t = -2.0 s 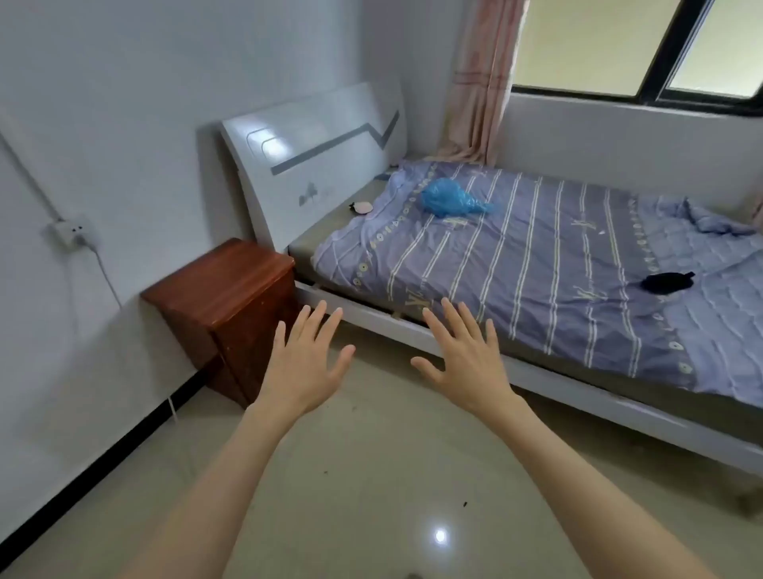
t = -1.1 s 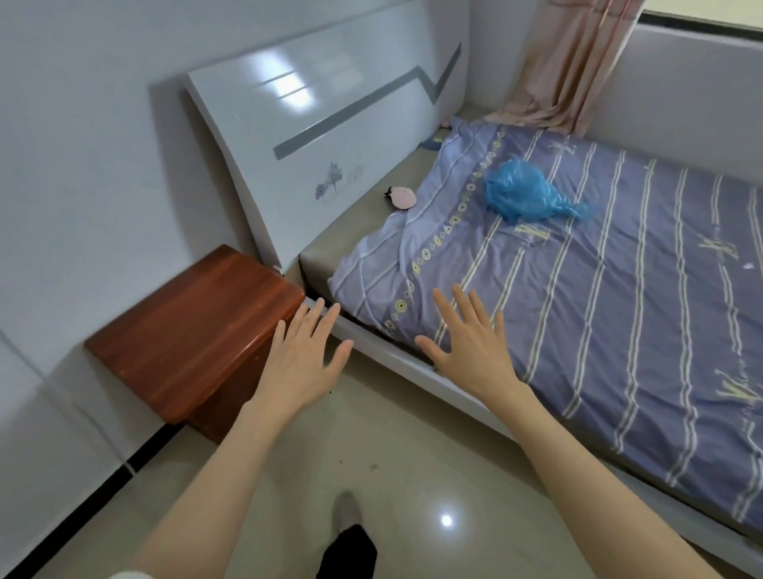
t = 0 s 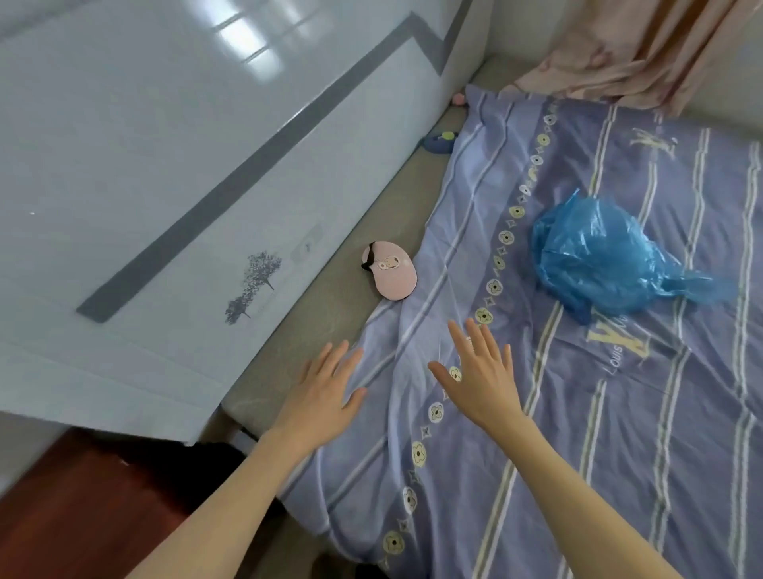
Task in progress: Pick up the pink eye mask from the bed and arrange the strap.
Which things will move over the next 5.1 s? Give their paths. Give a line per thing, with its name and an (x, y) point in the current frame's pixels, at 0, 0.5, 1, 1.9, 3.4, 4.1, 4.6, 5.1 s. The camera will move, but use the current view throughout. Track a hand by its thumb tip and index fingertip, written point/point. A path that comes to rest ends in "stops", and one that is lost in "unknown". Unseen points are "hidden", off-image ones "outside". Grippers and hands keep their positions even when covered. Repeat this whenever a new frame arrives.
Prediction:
pink eye mask: (390, 270) (390, 270) (400, 272) (328, 358) outside outside outside hidden
left hand: (362, 384)/(357, 343) (401, 316)/(398, 284) (394, 296)/(402, 285) (272, 332)/(304, 316) unknown
right hand: (431, 358)/(452, 318) (426, 343)/(438, 323) (427, 342)/(439, 322) (361, 299)/(339, 318) outside outside outside unknown

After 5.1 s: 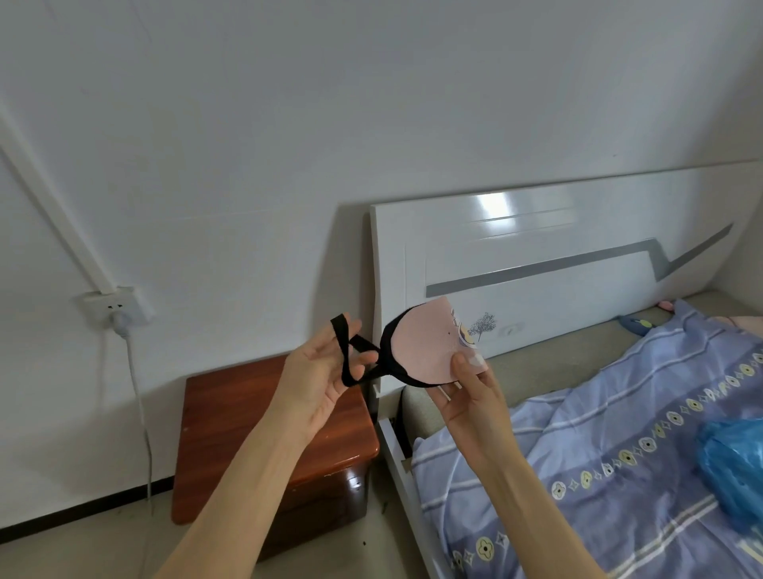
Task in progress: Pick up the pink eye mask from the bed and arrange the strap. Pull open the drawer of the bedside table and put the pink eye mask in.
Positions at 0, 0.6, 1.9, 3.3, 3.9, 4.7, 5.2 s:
pink eye mask: (426, 344) (398, 371) (343, 507) (349, 544) (334, 573) (238, 526) (241, 527)
wooden bedside table drawer: (312, 492) (312, 492) (312, 492) (285, 510) (286, 527) (276, 531) (284, 531)
left hand: (351, 343)/(358, 319) (378, 358)/(378, 341) (290, 508)/(294, 497) (214, 555)/(198, 562) outside stops
right hand: (453, 357)/(449, 333) (420, 371)/(415, 359) (362, 497)/(359, 501) (360, 533)/(380, 494) (351, 560)/(350, 554) (258, 531)/(259, 524) (262, 570)/(270, 553)

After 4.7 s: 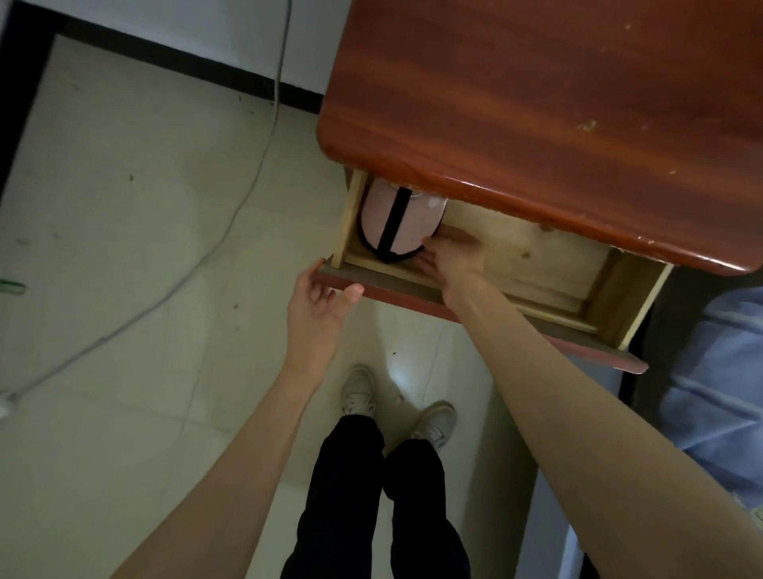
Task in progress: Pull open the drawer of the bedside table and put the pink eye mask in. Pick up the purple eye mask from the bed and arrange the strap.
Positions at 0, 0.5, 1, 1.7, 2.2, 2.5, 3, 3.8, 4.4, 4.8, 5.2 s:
left hand: (356, 289)/(329, 261) (356, 292)/(328, 263) (354, 278)/(324, 254) (358, 286)/(320, 264) outside unknown
right hand: (426, 245)/(425, 234) (423, 308)/(434, 287) (461, 312)/(458, 294) (471, 347)/(483, 302) unknown

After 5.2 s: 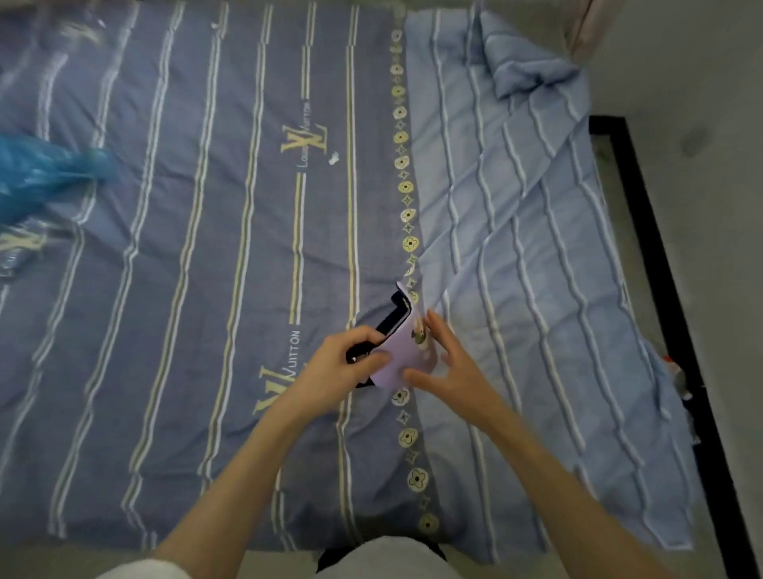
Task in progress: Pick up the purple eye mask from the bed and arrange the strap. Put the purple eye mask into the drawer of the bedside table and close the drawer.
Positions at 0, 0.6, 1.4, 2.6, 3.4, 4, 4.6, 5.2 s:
purple eye mask with black back: (395, 344) (146, 461) outside outside outside hidden outside outside
left hand: (388, 355)/(392, 358) outside outside outside outside unknown
right hand: (398, 371)/(418, 308) (178, 456)/(167, 449) (79, 483)/(49, 461) outside outside unknown

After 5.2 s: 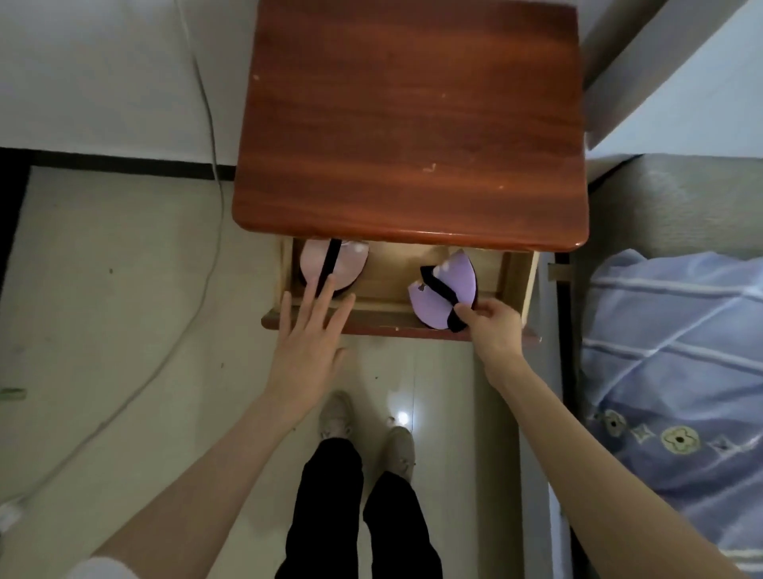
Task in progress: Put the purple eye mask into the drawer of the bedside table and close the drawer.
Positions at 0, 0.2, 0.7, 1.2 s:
purple eye mask with black back: (444, 293) (431, 277) (425, 268) (425, 268)
wooden bedside table drawer: (402, 298) (402, 298) (402, 298) (399, 278)
left hand: (339, 351)/(347, 294) (322, 336)/(336, 271) (330, 333)/(331, 257) (329, 294)/(332, 216)
right hand: (458, 305)/(458, 308) (451, 282)/(451, 281) (429, 331)/(452, 305) (461, 313)/(494, 233)

